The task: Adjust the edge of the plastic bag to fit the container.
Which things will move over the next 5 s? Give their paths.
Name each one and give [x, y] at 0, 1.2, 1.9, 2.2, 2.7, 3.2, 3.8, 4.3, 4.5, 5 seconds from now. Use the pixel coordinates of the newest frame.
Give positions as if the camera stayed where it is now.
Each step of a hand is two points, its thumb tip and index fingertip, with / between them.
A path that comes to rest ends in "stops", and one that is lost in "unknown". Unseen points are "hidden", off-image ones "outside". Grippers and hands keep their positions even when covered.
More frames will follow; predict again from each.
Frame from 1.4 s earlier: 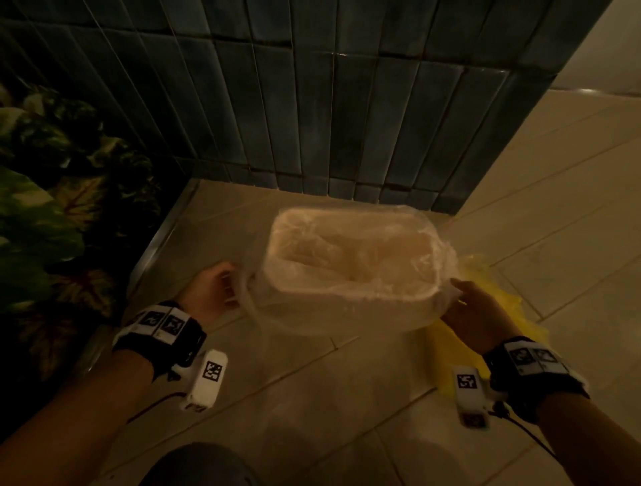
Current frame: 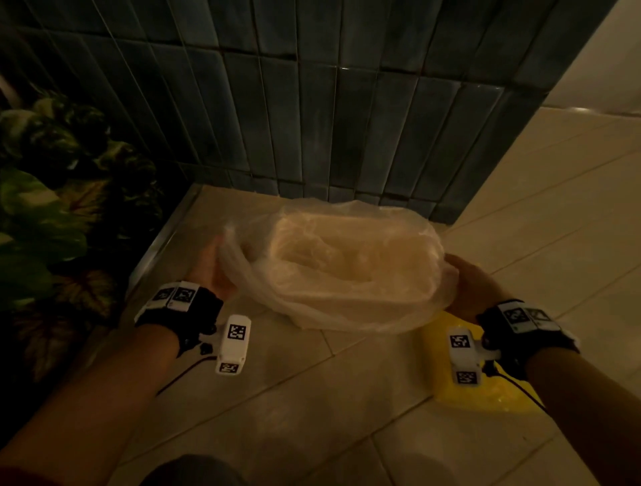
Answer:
clear plastic bag liner: [348, 264] [354, 266] [353, 274] [353, 275] [354, 270] stops
left hand: [225, 233]/[249, 240] [266, 244]/[269, 241] [239, 269]/[248, 258] [261, 298]/[257, 277] [274, 268]/[279, 257] [280, 304]/[279, 286] [277, 318]/[276, 272] [245, 260]/[255, 277] [270, 237]/[274, 253] [274, 239]/[277, 238]
right hand: [442, 257]/[419, 262] [428, 255]/[420, 251] [454, 276]/[446, 287] [453, 305]/[437, 292] [434, 282]/[429, 279] [441, 319]/[429, 269] [419, 315]/[439, 285] [456, 269]/[434, 269] [440, 245]/[420, 258] [424, 240]/[419, 247]

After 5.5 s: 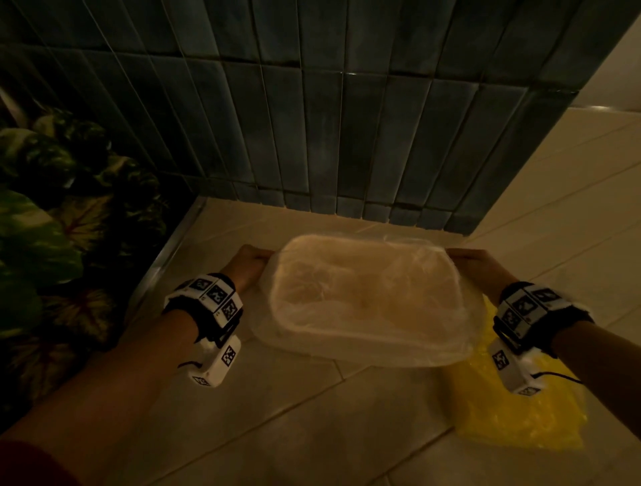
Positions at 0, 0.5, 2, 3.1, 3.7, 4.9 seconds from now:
left hand: [275, 257]/[288, 270] [301, 232]/[303, 230] [245, 290]/[263, 273] [266, 289]/[266, 284] [270, 295]/[277, 288] [275, 303]/[287, 272]
right hand: [447, 259]/[432, 259] [386, 217]/[384, 217] [468, 308]/[468, 269] [448, 339]/[443, 305] [452, 340]/[449, 320] [453, 329]/[440, 328]

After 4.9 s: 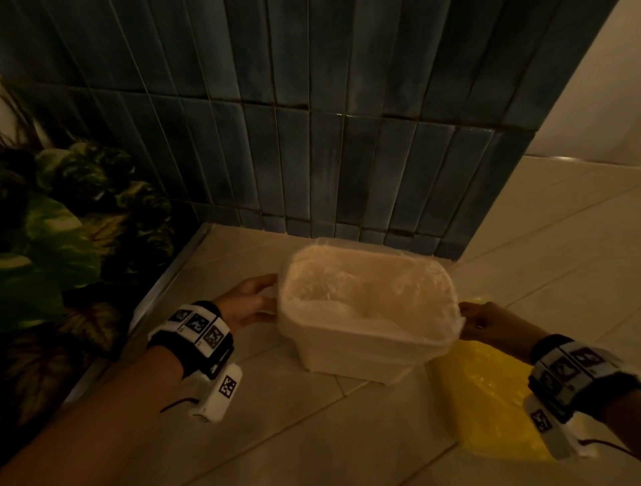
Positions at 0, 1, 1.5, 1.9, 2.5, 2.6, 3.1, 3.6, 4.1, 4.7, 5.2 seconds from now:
clear plastic bag liner: [370, 295] [370, 297] [373, 298] [373, 300] [374, 301] [374, 301] [376, 299] [376, 298] [375, 301] [377, 310] [378, 312]
left hand: [283, 308]/[294, 279] [288, 299]/[291, 301] [281, 305]/[281, 303] [277, 302]/[279, 302] [274, 304]/[281, 308] [278, 304]/[285, 312] [293, 305]/[298, 309] [291, 296]/[300, 304] [294, 309]/[295, 312] [290, 299]/[292, 306] [290, 303]/[302, 307]
right hand: [449, 331]/[437, 330] [424, 322]/[432, 311] [452, 320]/[444, 307] [448, 322]/[445, 324] [455, 337]/[446, 342] [451, 332]/[440, 336] [444, 328]/[442, 332] [448, 315]/[441, 321] [447, 331]/[438, 328] [436, 329]/[435, 325] [440, 325]/[439, 328]

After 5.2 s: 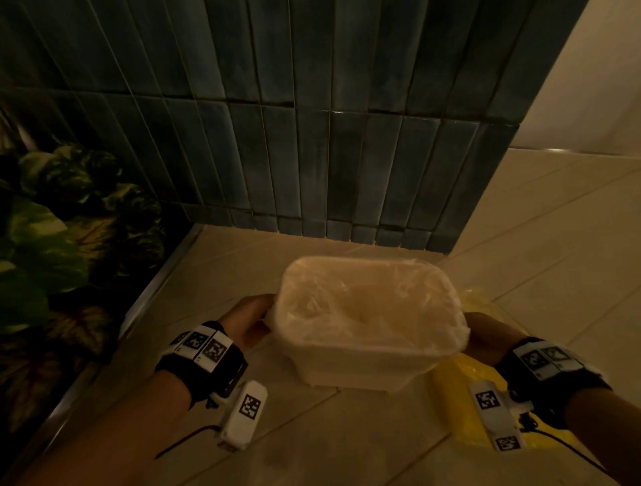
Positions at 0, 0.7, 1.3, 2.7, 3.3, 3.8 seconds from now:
clear plastic bag liner: [369, 307] [369, 308] [367, 309] [367, 306] [245, 237] [224, 212]
small white rectangular bin: [366, 324] [366, 324] [366, 324] [366, 332] [245, 253] [223, 226]
left hand: [281, 301]/[293, 304] [281, 306]/[284, 312] [275, 303]/[285, 293] [291, 295]/[276, 293] [182, 217]/[173, 224] [166, 199]/[159, 204]

